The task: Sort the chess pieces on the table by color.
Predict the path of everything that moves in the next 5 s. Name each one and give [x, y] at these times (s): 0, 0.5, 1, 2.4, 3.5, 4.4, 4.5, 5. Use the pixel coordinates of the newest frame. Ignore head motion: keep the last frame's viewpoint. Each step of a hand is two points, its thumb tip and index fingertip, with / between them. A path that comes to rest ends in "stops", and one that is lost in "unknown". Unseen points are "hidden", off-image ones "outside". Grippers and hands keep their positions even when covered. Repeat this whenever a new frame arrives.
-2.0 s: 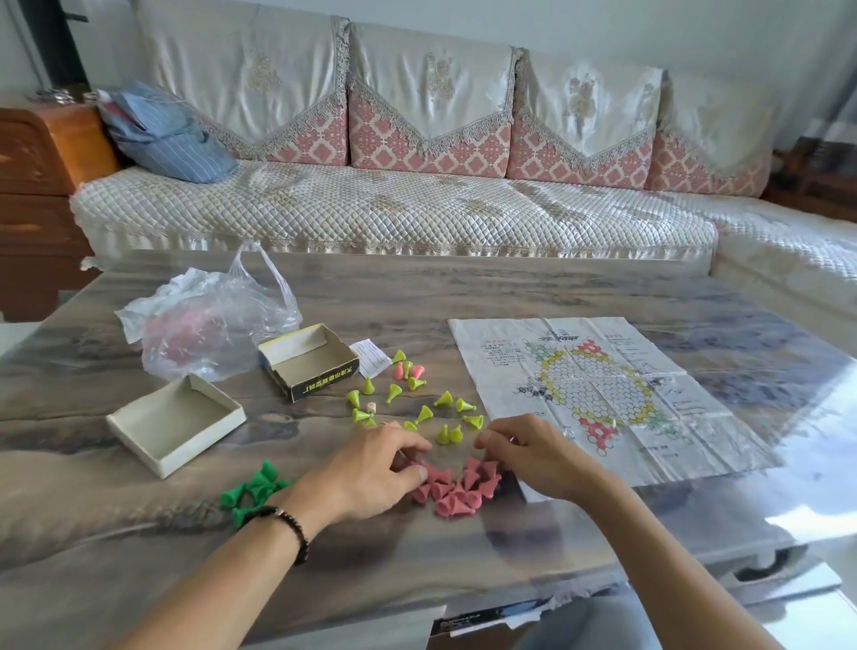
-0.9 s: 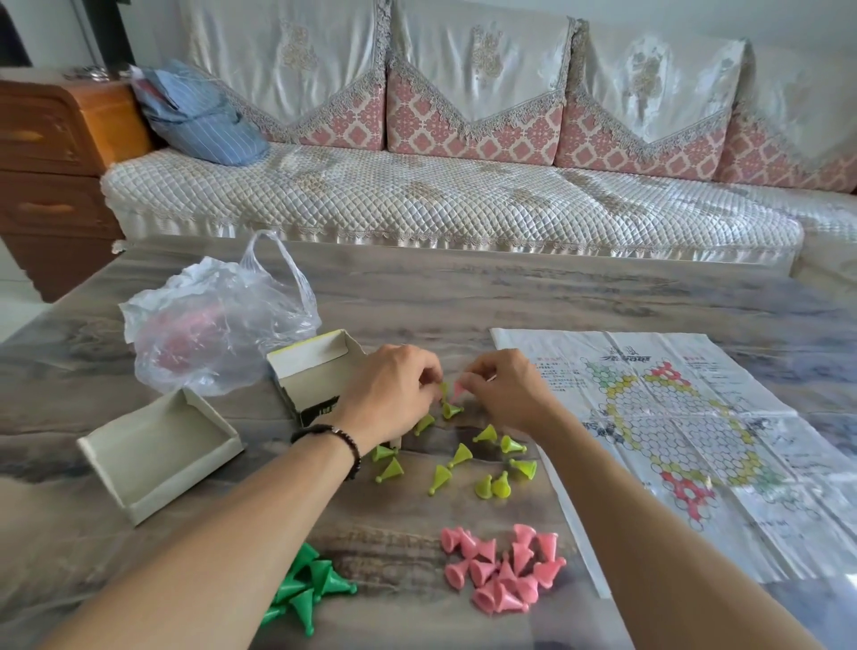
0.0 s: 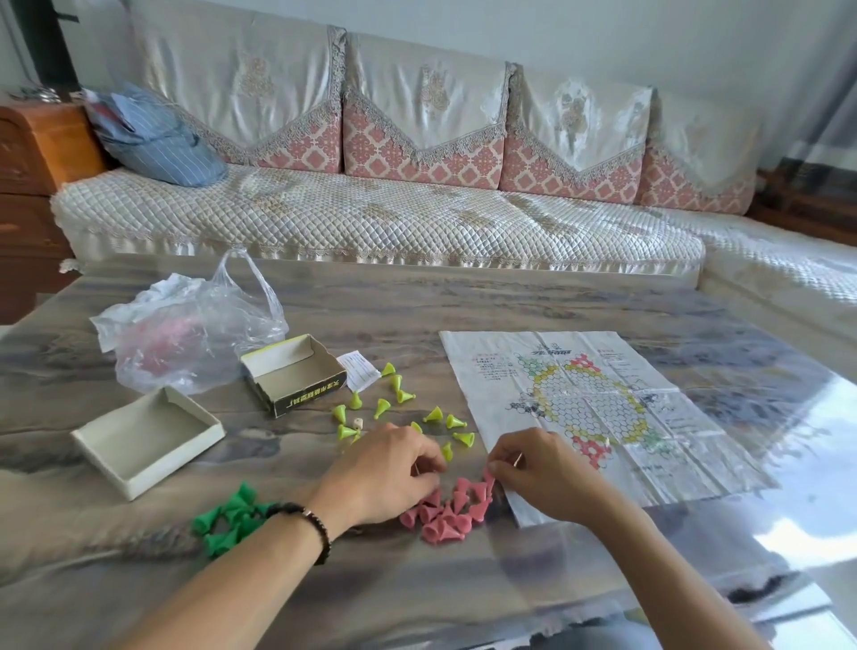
small cream die: [358, 423] [358, 423] hidden [381, 402] stops
left hand: [444, 467]/[450, 455] [365, 454]/[352, 397] [379, 450]/[370, 389] [385, 428]/[376, 368] [338, 412]/[344, 376] [234, 518]/[237, 501] [230, 511]/[231, 502] [225, 489]/[195, 519]
right hand: [493, 460]/[484, 471] [453, 428]/[463, 397] [391, 435]/[414, 397] [397, 367]/[376, 357] [383, 415]/[393, 368] [231, 535]/[243, 476] [236, 514]/[248, 491] [275, 496]/[296, 510]

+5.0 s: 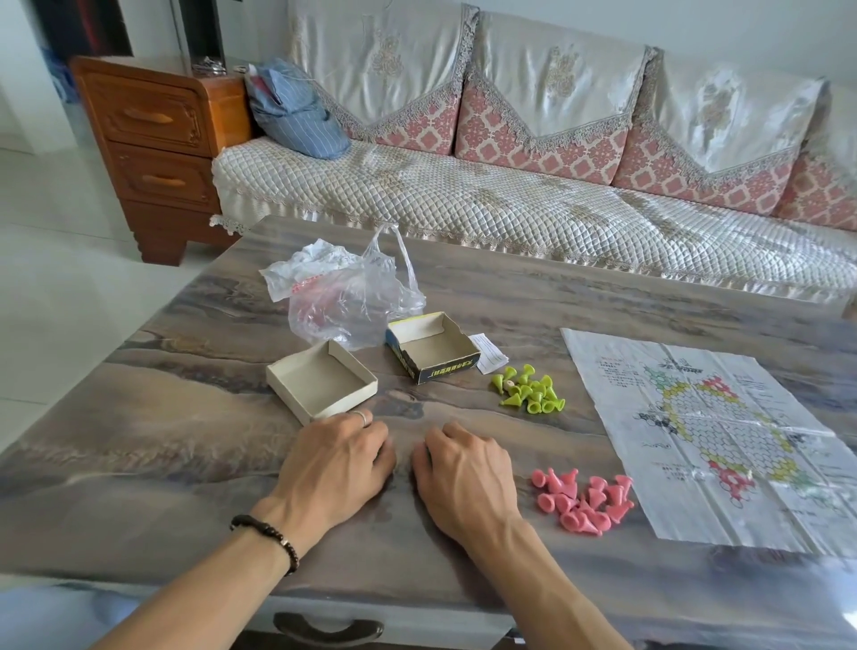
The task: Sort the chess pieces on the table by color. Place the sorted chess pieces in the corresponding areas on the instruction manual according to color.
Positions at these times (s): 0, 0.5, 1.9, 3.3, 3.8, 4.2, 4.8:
bunch of green cone pieces: hidden hidden [659, 339] [647, 364] stops
left hand: [389, 439]/[364, 458] [388, 436]/[357, 464] [645, 331]/[642, 347] [641, 384]/[645, 333] [636, 390]/[630, 361] [622, 498]/[599, 441] [584, 495]/[569, 486]
right hand: [423, 454]/[443, 470] [423, 453]/[449, 476] [675, 317]/[682, 347] [662, 381]/[662, 336] [677, 402]/[684, 370] [619, 461]/[609, 439] [585, 511]/[576, 469]

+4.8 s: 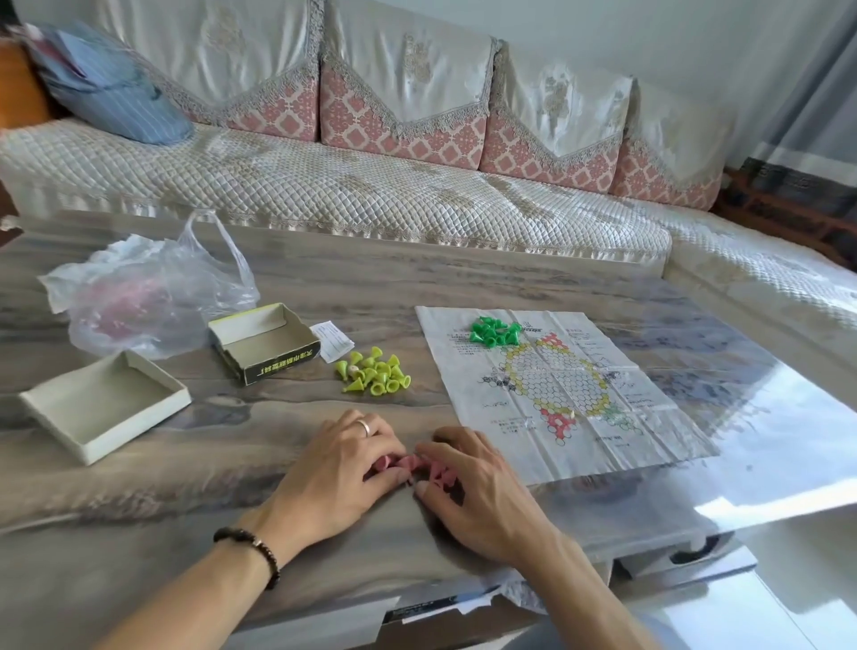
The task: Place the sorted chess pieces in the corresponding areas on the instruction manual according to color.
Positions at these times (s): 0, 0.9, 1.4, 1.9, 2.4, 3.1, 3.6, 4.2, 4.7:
bunch of pink cone pieces: [415, 470] [416, 459] [417, 441] [490, 407] [555, 427] [526, 429] [541, 427] [546, 427] [549, 426]
left hand: [414, 468]/[406, 462] [411, 445]/[392, 451] [412, 430]/[393, 437] [472, 397]/[463, 407] [552, 414]/[534, 411] [470, 454]/[459, 430] [509, 441]/[503, 429] [533, 451]/[539, 403] [530, 436]/[528, 392]
right hand: [417, 483]/[414, 444] [422, 454]/[448, 474] [434, 436]/[454, 458] [536, 370]/[539, 405] [572, 376]/[559, 398] [537, 442]/[532, 426] [543, 460]/[540, 454] [555, 450]/[569, 421] [552, 438]/[562, 402]

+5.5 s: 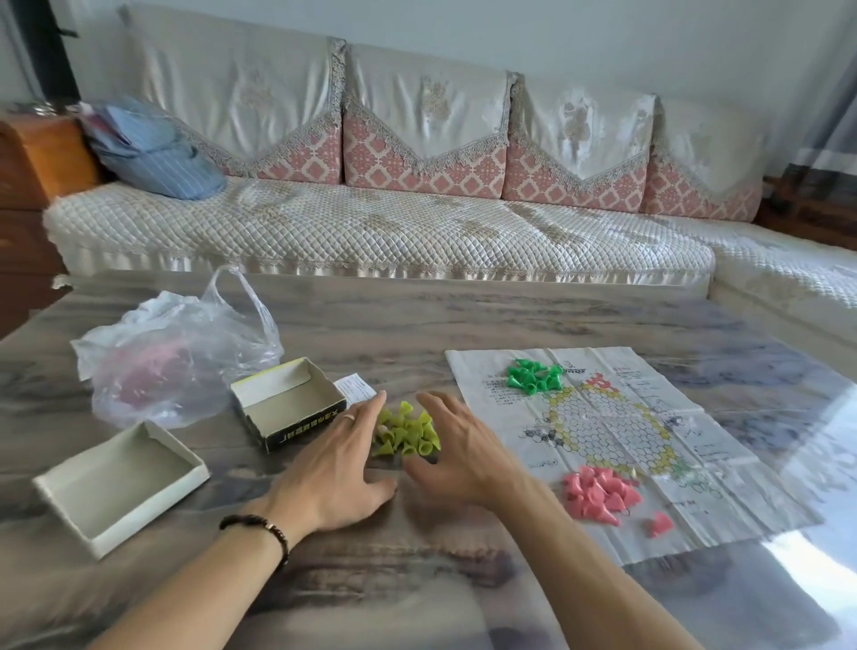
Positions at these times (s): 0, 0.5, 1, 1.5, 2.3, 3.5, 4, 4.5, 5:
bunch of yellow-green cone pieces: [404, 432] [407, 454] [401, 466] [384, 486] [405, 494] [373, 495] [377, 490] [389, 465] [400, 438]
small cream die: hidden hidden hidden [367, 464] hidden [387, 458] stops
left hand: [402, 474]/[386, 385] [400, 467]/[409, 391] [398, 485]/[407, 434] [379, 512]/[379, 447] [404, 516]/[402, 475] [351, 489]/[323, 503] [358, 491]/[322, 507] [353, 476]/[320, 494] [360, 432]/[324, 463]
right hand: [406, 454]/[416, 390] [411, 467]/[407, 429] [404, 486]/[401, 421] [388, 503]/[378, 451] [423, 511]/[408, 460] [396, 479]/[418, 475] [416, 465]/[434, 483] [421, 440]/[437, 457] [447, 412]/[452, 442]

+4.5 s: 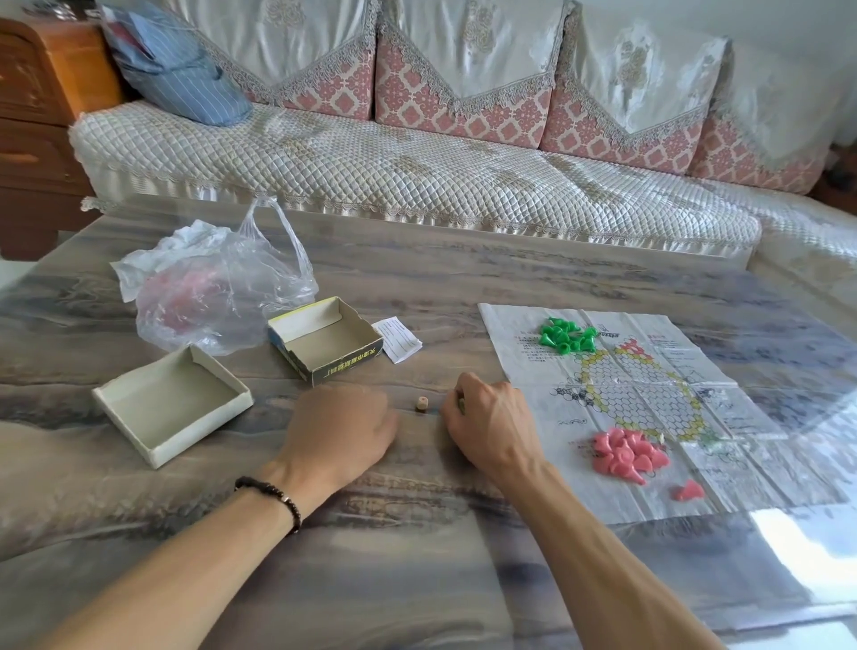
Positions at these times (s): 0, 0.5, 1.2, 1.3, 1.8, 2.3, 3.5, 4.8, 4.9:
bunch of yellow-green cone pieces: [428, 409] [440, 384] [694, 361] [713, 362] [714, 392] stops
yellow-green cone piece: hidden hidden hidden hidden hidden hidden [346, 461] [756, 385] [748, 383]
left hand: [389, 416]/[358, 430] [399, 375]/[365, 401] [679, 351]/[669, 367] [701, 351]/[695, 367] [719, 346]/[719, 363] [733, 334]/[724, 363] [369, 483]/[352, 424] [695, 398]/[680, 366] [698, 401]/[678, 368]
right hand: [456, 388]/[471, 406] [484, 364]/[488, 393] [735, 354]/[727, 373] [753, 355]/[746, 368] [747, 359]/[742, 373] [765, 350]/[733, 359] [433, 448]/[433, 407] [751, 401]/[739, 395] [753, 392]/[743, 387]

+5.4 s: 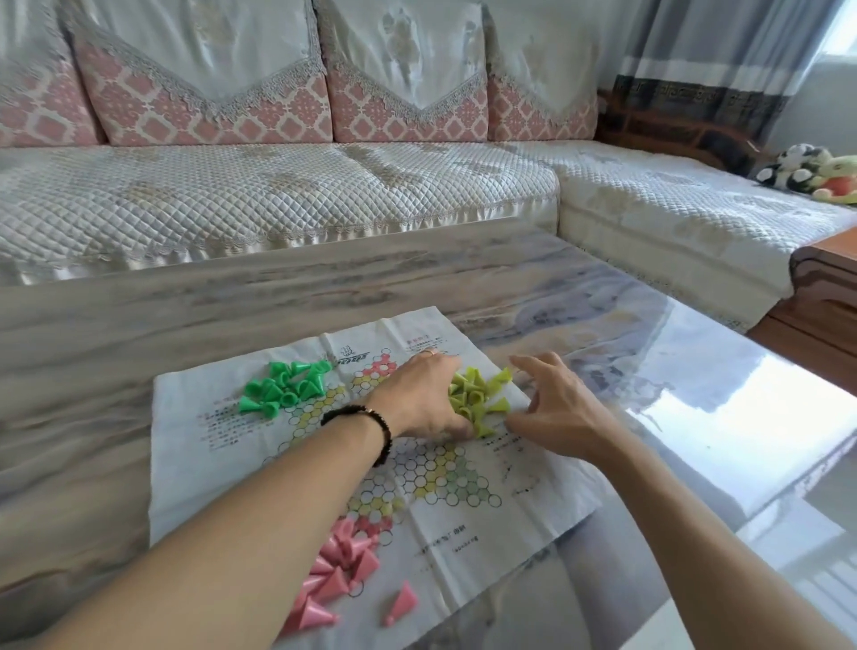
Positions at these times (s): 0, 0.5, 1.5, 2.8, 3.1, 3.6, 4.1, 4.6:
bunch of yellow-green cone pieces: [477, 397] [473, 399] [462, 386] [462, 386] [462, 386] [462, 386] [462, 386] hidden
green cone piece: hidden hidden hidden [355, 357] [345, 385] stops
left hand: [476, 436]/[452, 394] [479, 436]/[461, 400] [203, 488]/[225, 433] [227, 480]/[221, 416] [226, 479]/[220, 414] [227, 482]/[220, 414] [228, 483]/[216, 416] [237, 487]/[215, 417]
right hand: [509, 414]/[507, 357] [487, 437]/[488, 364] [318, 445]/[322, 423] [361, 361]/[354, 357] [343, 392]/[342, 380] [353, 385]/[350, 385] [361, 374]/[351, 355] [324, 362]/[315, 361]

